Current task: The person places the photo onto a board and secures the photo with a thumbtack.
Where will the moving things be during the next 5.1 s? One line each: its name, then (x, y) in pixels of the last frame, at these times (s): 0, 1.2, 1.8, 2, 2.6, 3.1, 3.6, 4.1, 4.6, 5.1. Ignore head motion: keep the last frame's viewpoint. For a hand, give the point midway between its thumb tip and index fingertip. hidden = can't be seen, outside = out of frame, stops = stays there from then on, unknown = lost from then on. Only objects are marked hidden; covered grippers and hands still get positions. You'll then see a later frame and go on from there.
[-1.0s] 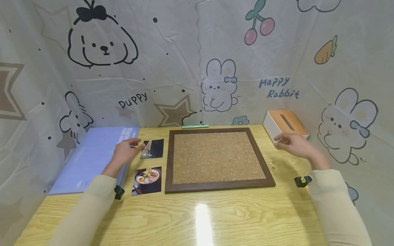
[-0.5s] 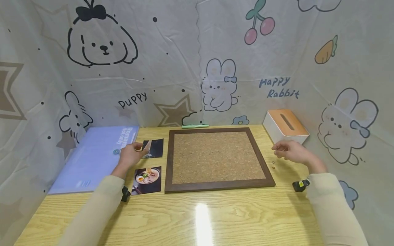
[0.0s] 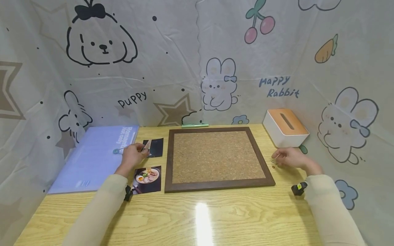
dark night tower photo: (153, 148) (151, 149) (149, 146) (152, 146) (169, 153) (183, 163) (192, 166) stops
blue thumbtack: (273, 161) (273, 160) (268, 154) (263, 151) (244, 146) (230, 147) (219, 150) (206, 153) (198, 155) (196, 156)
left hand: (147, 148) (144, 150) (141, 146) (144, 146) (160, 152) (173, 161) (183, 164) (186, 165) stops
right hand: (272, 158) (273, 158) (266, 153) (262, 151) (243, 146) (228, 147) (218, 150) (208, 153) (198, 156) (196, 157)

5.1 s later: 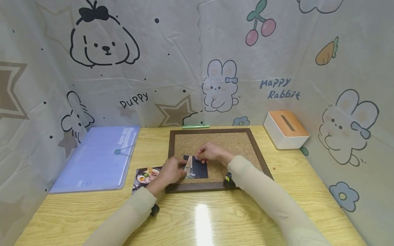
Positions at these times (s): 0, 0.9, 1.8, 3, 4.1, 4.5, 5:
left hand: (187, 166) (187, 167) (187, 167) (166, 159) (146, 174) (146, 177) (144, 179)
right hand: (196, 158) (196, 157) (197, 157) (224, 154) (260, 154) (262, 154) (271, 160)

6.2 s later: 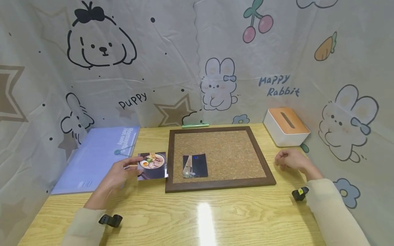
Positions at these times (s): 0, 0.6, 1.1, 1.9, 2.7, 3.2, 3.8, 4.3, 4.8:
ramen bowl photo: (153, 165) (173, 161) (194, 160) (221, 161) (230, 163) stops
gold thumbtack: (276, 163) (271, 156) (261, 149) (246, 146) (235, 152) (230, 154) stops
left hand: (145, 163) (164, 157) (184, 156) (212, 157) (221, 160) stops
right hand: (274, 160) (269, 154) (259, 148) (245, 145) (235, 150) (229, 153) stops

